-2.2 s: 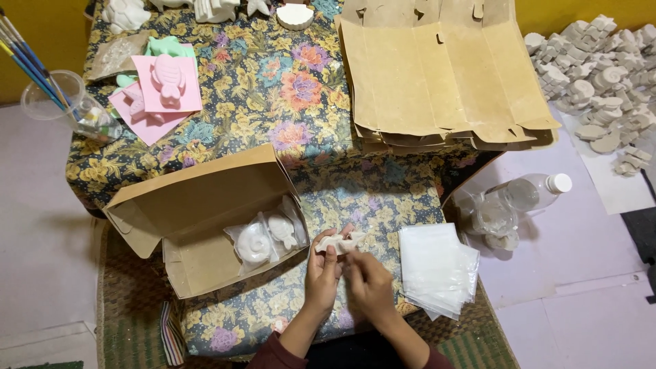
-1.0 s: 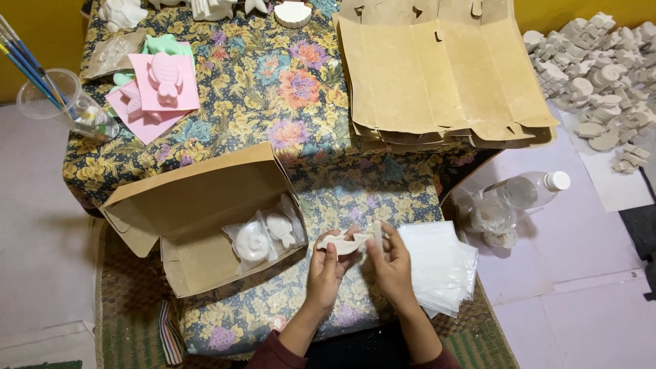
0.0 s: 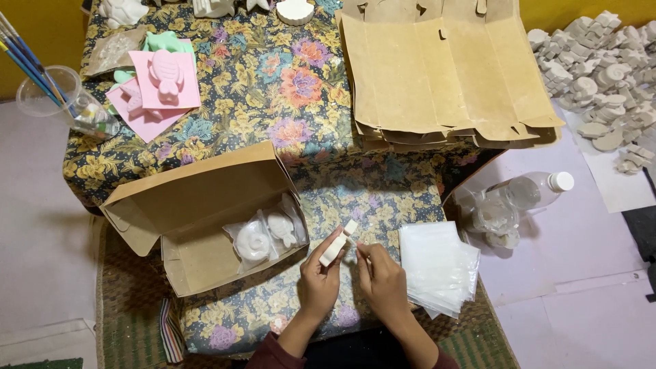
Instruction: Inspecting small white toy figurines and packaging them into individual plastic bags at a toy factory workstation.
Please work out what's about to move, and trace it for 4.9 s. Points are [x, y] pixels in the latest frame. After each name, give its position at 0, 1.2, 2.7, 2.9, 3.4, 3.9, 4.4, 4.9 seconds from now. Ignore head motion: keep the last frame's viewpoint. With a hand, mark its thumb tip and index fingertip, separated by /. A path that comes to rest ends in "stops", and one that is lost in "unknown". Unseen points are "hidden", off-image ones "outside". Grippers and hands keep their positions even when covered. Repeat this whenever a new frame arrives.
small folded sandpaper strip: [354, 243] [364, 238] [343, 259] [344, 260] [342, 258] [342, 263] [342, 266] [347, 241]
right hand: [361, 256]/[360, 252] [369, 252]/[368, 240] [351, 270]/[348, 255] [349, 268]/[347, 254] [349, 268]/[347, 253] [348, 270]/[345, 258] [346, 269]/[343, 259] [354, 263]/[351, 245]

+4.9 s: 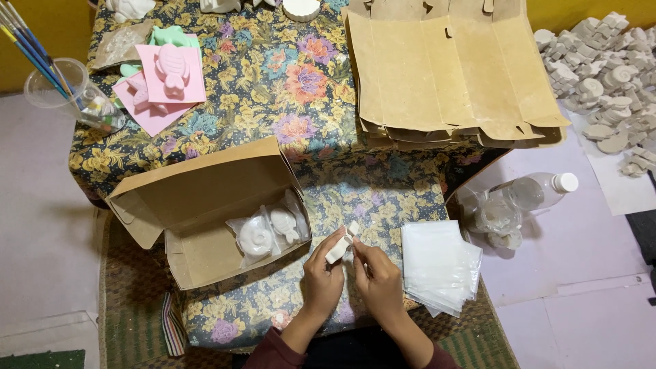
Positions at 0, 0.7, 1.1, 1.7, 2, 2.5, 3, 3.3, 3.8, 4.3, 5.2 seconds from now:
white plaster dolphin figurine: [340, 245] [331, 238] [341, 247] [341, 250] [339, 249] [342, 248] [343, 244] [353, 239] [344, 244] [347, 248] [349, 252]
small folded sandpaper strip: [351, 238] [342, 252] [350, 240] [351, 244] [350, 249] [356, 247] [375, 246] [384, 239] [383, 242] [355, 245] [359, 242]
left hand: [338, 260]/[343, 232] [333, 252]/[331, 226] [344, 258]/[341, 235] [346, 259]/[338, 232] [347, 257]/[336, 231] [347, 253]/[340, 233] [342, 247]/[339, 226] [356, 250]/[353, 252] [335, 245]/[348, 250] [339, 247]/[346, 247] [346, 252]/[345, 241]
right hand: [357, 259]/[355, 242] [349, 268]/[348, 255] [356, 260]/[354, 243] [351, 256]/[352, 256] [354, 260]/[354, 261] [360, 256]/[360, 257] [357, 253]/[354, 244] [374, 237]/[360, 241] [388, 243]/[379, 245] [364, 259]/[361, 250] [365, 254]/[361, 250]

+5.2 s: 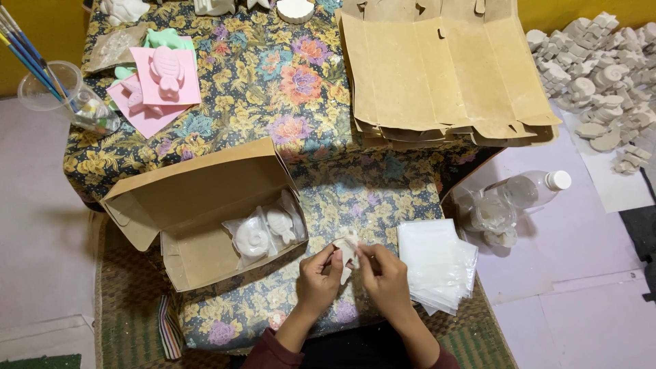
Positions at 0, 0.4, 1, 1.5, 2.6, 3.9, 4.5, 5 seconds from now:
small folded sandpaper strip: [355, 244] [360, 240] [355, 244] [355, 244] [352, 255] [358, 266] [350, 254] [350, 252]
left hand: [342, 253]/[341, 242] [345, 256]/[344, 234] [343, 251]/[335, 238] [336, 262]/[338, 238] [333, 263]/[340, 238] [334, 260]/[336, 235] [328, 243]/[344, 259] [333, 245]/[346, 259]
right hand: [361, 256]/[357, 252] [364, 252]/[365, 247] [358, 257]/[358, 247] [361, 264]/[359, 251] [352, 265]/[350, 263] [356, 269]/[355, 230] [353, 261]/[353, 258] [355, 257]/[357, 261]

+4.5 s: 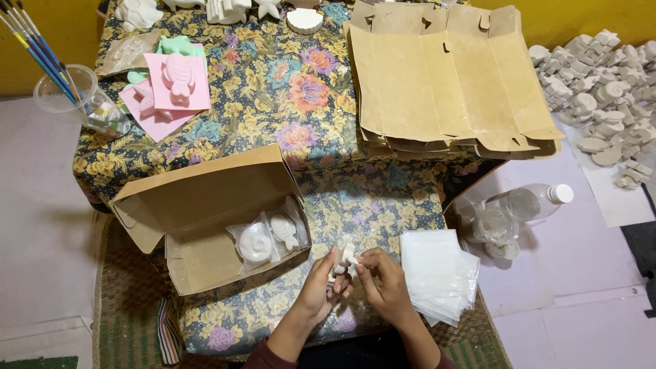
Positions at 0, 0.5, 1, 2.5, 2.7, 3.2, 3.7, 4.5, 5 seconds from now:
white plaster dolphin figurine: [343, 258] [343, 262] [348, 253] [349, 249] [342, 249] [349, 251] [347, 253] [347, 242] [347, 241]
small folded sandpaper strip: [354, 260] [354, 258] [372, 258] [353, 255] [352, 245] [355, 256] [353, 256] [349, 267] [348, 264]
left hand: [332, 249]/[348, 265] [337, 250]/[350, 265] [343, 256]/[355, 256] [349, 269]/[348, 244] [348, 264]/[340, 240] [354, 282]/[348, 242] [344, 269]/[347, 242] [337, 261]/[343, 234] [338, 260]/[343, 236]
right hand: [357, 267]/[357, 264] [359, 263]/[361, 267] [352, 258]/[355, 234] [358, 260]/[358, 258] [367, 260]/[357, 243] [363, 267]/[358, 265] [368, 269]/[357, 258] [352, 271]/[347, 265] [352, 270]/[350, 261]

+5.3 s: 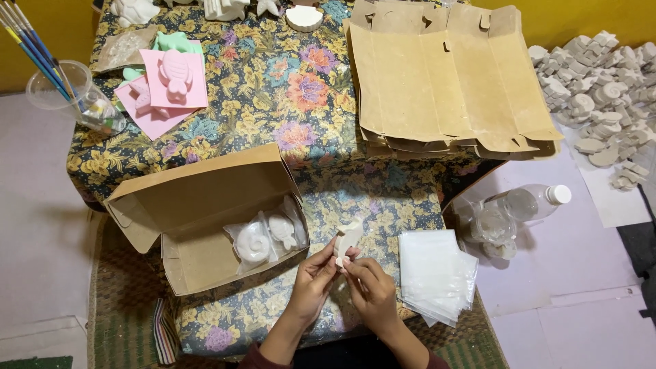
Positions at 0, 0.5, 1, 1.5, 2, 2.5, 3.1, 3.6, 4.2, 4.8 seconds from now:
white plaster dolphin figurine: [346, 241] [348, 247] [356, 252] [350, 254] [343, 259] [338, 251] [337, 250] [336, 251] [330, 250] [339, 262]
small folded sandpaper strip: [343, 262] [361, 239] [387, 247] [386, 270] [387, 272] [387, 245] [361, 252] [353, 258] [367, 246] [347, 268]
left hand: [338, 262]/[341, 235] [340, 266]/[344, 238] [337, 261]/[350, 245] [330, 253]/[361, 250] [343, 263]/[347, 259] [333, 254]/[347, 256] [335, 258]/[345, 258] [335, 257]/[346, 251] [337, 258]/[338, 255] [327, 254]/[347, 241]
right hand: [346, 273]/[344, 264] [363, 247]/[364, 240] [374, 254]/[362, 238] [361, 265]/[360, 256] [361, 260]/[359, 248] [388, 251]/[385, 248] [361, 258]/[362, 258] [351, 263]/[354, 264] [369, 254]/[371, 245] [351, 269]/[351, 265]

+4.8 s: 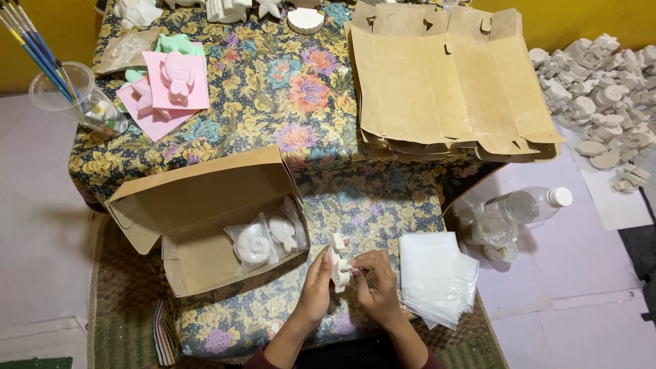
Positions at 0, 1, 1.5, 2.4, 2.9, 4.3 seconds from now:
small folded sandpaper strip: [347, 270] [354, 267] [353, 262] [356, 271] [364, 262] [352, 265]
left hand: [327, 255]/[347, 242] [334, 260]/[351, 254] [337, 259]/[348, 249] [334, 259]/[349, 254] [342, 266]/[336, 235] [340, 267]/[340, 237]
right hand: [351, 271]/[352, 266] [353, 275]/[354, 274] [355, 266]/[358, 262] [353, 278]/[358, 278] [363, 270]/[368, 261] [359, 275]/[353, 269]

